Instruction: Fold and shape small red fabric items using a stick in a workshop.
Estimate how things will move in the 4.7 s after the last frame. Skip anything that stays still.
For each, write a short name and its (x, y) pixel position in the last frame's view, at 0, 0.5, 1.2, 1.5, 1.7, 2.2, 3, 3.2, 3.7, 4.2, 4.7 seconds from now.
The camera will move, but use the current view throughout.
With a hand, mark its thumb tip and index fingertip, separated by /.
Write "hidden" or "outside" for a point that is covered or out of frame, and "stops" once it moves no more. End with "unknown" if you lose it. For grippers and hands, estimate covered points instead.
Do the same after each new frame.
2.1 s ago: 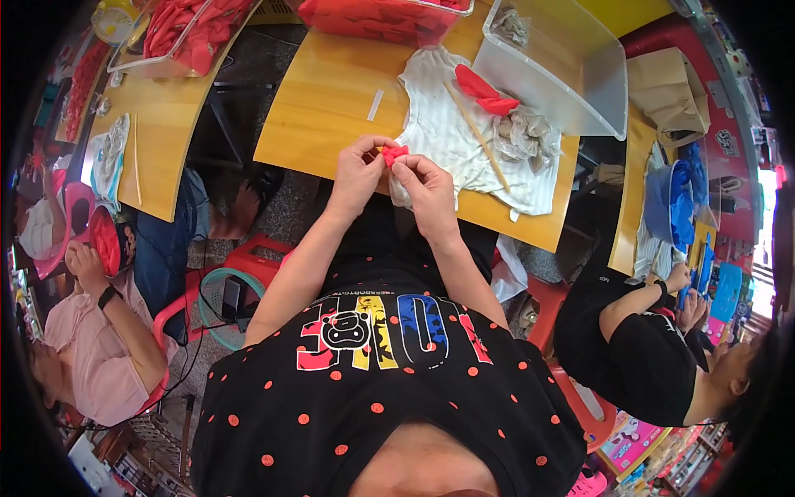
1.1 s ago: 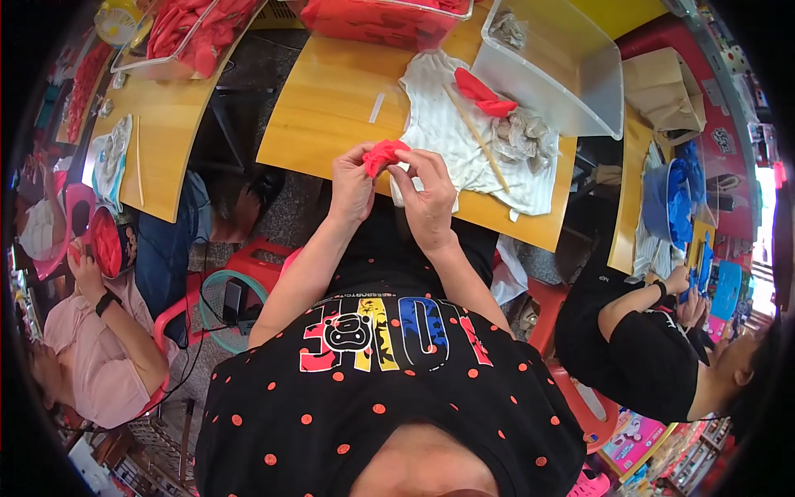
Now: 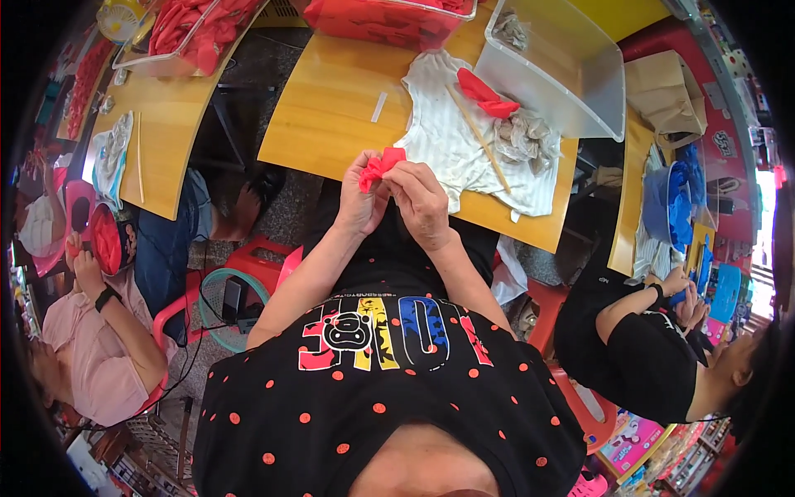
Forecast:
red fabric piece: (380, 166) (381, 167) (397, 174) (381, 168) (380, 161) (380, 171) (393, 172) (389, 174) (386, 169) (383, 173) (394, 179)
left hand: (375, 156)/(379, 162) (383, 160)/(397, 154) (396, 175)/(404, 170) (369, 164)/(383, 160) (370, 157)/(382, 154) (370, 166)/(381, 163) (383, 167)/(396, 167) (380, 170)/(393, 170) (376, 164)/(386, 164) (371, 168)/(385, 167) (389, 174)/(398, 175)
right hand: (391, 185)/(391, 174) (391, 182)/(392, 175) (408, 170)/(402, 170) (394, 170)/(390, 170) (390, 178)/(387, 178) (393, 184)/(393, 177) (411, 174)/(406, 172) (403, 176)/(401, 173) (401, 180)/(401, 178) (393, 183)/(394, 182) (404, 177)/(404, 172)

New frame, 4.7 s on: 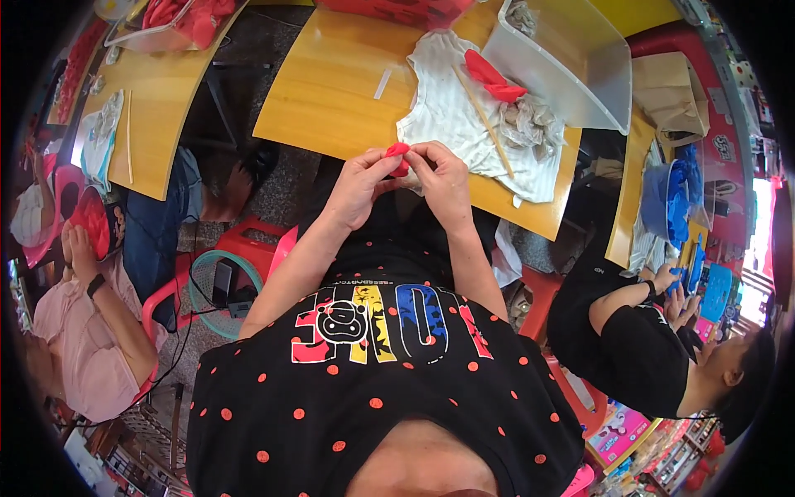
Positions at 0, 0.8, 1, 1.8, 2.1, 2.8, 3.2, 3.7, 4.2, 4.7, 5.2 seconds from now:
red fabric piece: (397, 158) (395, 138) (404, 140) (405, 125) (408, 131) (422, 138) (439, 169) (496, 55) (438, 63) stops
red fabric piece: hidden hidden hidden hidden hidden hidden hidden hidden hidden outside (408, 115)
short thin wooden stick: hidden hidden hidden hidden (408, 151) hidden hidden hidden hidden hidden (379, 83)
left hand: (392, 153)/(402, 155) (398, 147)/(407, 158) (401, 148)/(405, 154) (407, 138)/(403, 129) (403, 132)/(408, 127) (414, 128)/(416, 129) (435, 156)/(446, 172) (393, 95)/(407, 94) outside outside (399, 84)/(400, 77)
right hand: (407, 157)/(408, 152) (413, 157)/(417, 145) (424, 152)/(428, 145) (420, 147)/(420, 143) (426, 147)/(426, 143) (431, 143)/(437, 131) (455, 137)/(447, 129) (529, 99)/(531, 87) (487, 152)/(489, 137) (477, 145)/(473, 132) (448, 115)/(435, 105)

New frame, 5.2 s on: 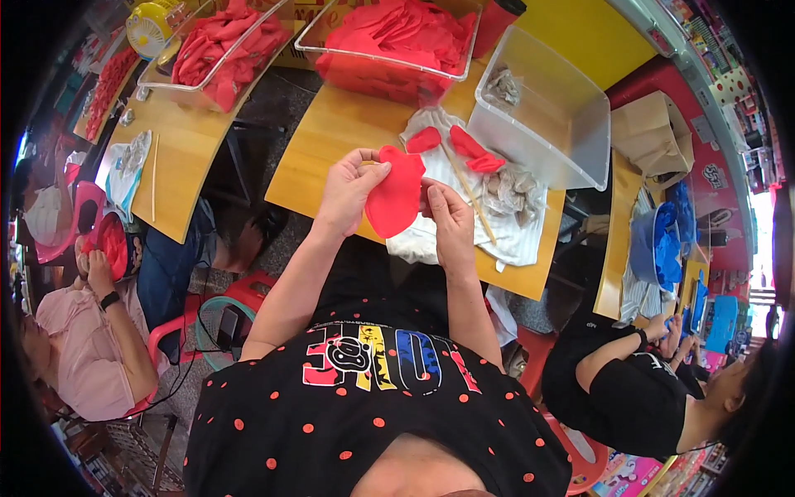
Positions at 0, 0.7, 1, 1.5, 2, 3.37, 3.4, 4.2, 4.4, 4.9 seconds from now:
red fabric piece: (395, 191) (418, 214) (415, 207) (414, 216) (404, 223) (393, 232) (391, 229) (391, 222) stops
left hand: (387, 164)/(388, 156) (388, 206)/(398, 179) (395, 216)/(404, 203) (398, 213)/(404, 217) (394, 211)/(395, 217) (388, 218)/(392, 211) (388, 218)/(393, 211) (381, 215)/(384, 213) (381, 215)/(384, 214) (379, 212)/(381, 207)
right hand: (430, 190)/(419, 181) (443, 204)/(439, 203) (447, 206)/(439, 197) (426, 214)/(424, 208) (425, 215)/(434, 200) (403, 226)/(404, 227) (403, 227)/(404, 227) (388, 233)/(396, 224) (385, 233)/(396, 220) (384, 232)/(391, 216)

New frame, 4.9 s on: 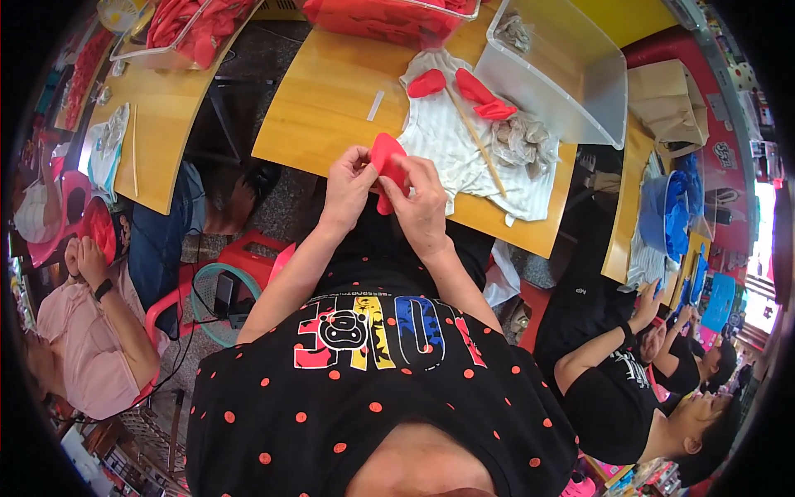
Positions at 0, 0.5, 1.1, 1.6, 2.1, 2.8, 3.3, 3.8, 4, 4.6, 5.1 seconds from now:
red fabric piece: (389, 168) (388, 179) (374, 175) (370, 173) (369, 181) (400, 193) (390, 195) (388, 169) (396, 176) (390, 170) (383, 169)
short thin wooden stick: hidden hidden hidden hidden (355, 171) (387, 175) (379, 173) (372, 170) (377, 168) hidden hidden
left hand: (379, 160)/(380, 156) (385, 170)/(387, 161) (380, 166)/(385, 155) (377, 164)/(381, 148) (373, 163)/(375, 151) (393, 189)/(400, 186) (389, 171)/(400, 176) (378, 164)/(382, 157) (396, 176)/(394, 171) (396, 173)/(398, 157) (392, 174)/(389, 161)
right hand: (384, 182)/(391, 165) (395, 174)/(396, 167) (379, 185)/(383, 177) (378, 184)/(383, 172) (381, 186)/(387, 181) (405, 178)/(406, 173) (401, 178)/(403, 171) (397, 179)/(397, 177) (410, 168)/(406, 165) (381, 188)/(388, 180) (375, 191)/(380, 188)

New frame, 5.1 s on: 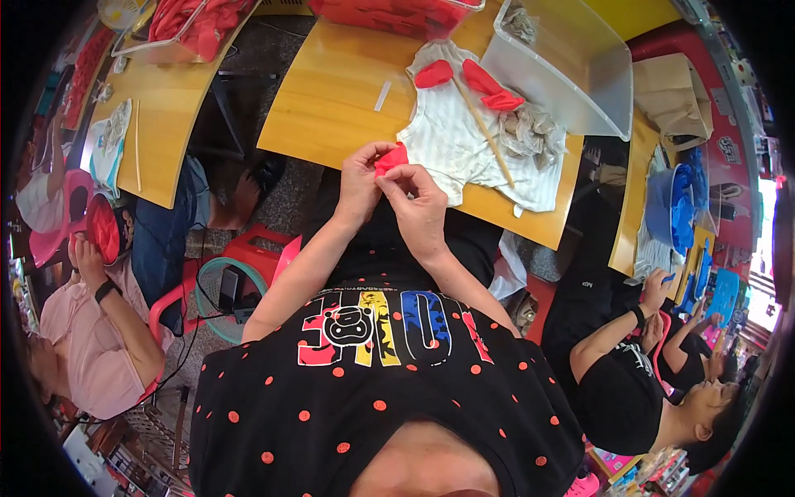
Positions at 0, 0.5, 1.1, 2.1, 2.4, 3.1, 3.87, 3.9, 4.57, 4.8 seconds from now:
red fabric piece: (391, 159) (387, 162) (383, 168) (380, 165) (400, 167) (406, 152) (406, 144) (405, 144) (412, 160) (402, 154)
left hand: (400, 165)/(397, 152) (395, 159)/(394, 149) (388, 162)/(397, 155) (388, 164)/(392, 155) (402, 172)/(403, 159) (400, 160)/(415, 165) (372, 125)/(381, 120) (372, 124)/(381, 119) (402, 158)/(403, 143) (398, 155)/(395, 142)
right hand: (383, 181)/(389, 179) (404, 171)/(404, 160) (399, 176)/(403, 163) (391, 180)/(396, 169) (413, 166)/(416, 161) (429, 158)/(429, 151) (438, 159)/(432, 157) (440, 157)/(433, 155) (423, 164)/(421, 162) (419, 168)/(422, 163)

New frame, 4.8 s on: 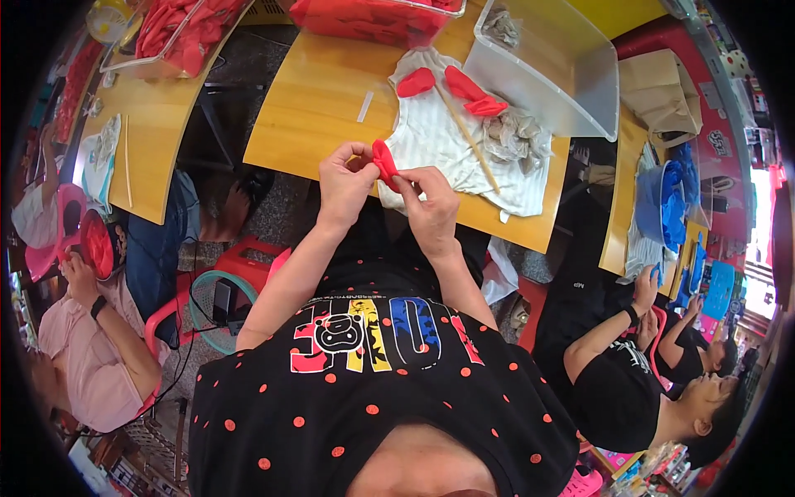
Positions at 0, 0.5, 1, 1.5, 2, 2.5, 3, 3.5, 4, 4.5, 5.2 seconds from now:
red fabric piece: (385, 164) (393, 163) (391, 163) (392, 159) (415, 140) (463, 86) (465, 94) stops
red fabric piece: hidden hidden hidden hidden hidden hidden hidden outside (393, 77) (428, 169) (426, 186)
short thin wooden stick: hidden (370, 155) hidden hidden hidden hidden hidden hidden hidden (333, 153) hidden
left hand: (381, 166)/(377, 153) (389, 161)/(385, 157) (387, 168)/(386, 163) (379, 156)/(385, 156) (346, 148)/(350, 141) (323, 145)/(326, 136) outside outside (366, 67)/(368, 55) (352, 146)/(348, 127) (400, 183)/(405, 185)
right hand: (401, 178)/(404, 173) (412, 173)/(414, 171) (409, 174)/(405, 168) (410, 172)/(408, 163) (435, 150)/(435, 143) (487, 113)/(489, 103) (436, 212)/(438, 204) (430, 209)/(431, 201) (423, 173)/(417, 157) (443, 190)/(434, 183) (451, 194)/(433, 177)

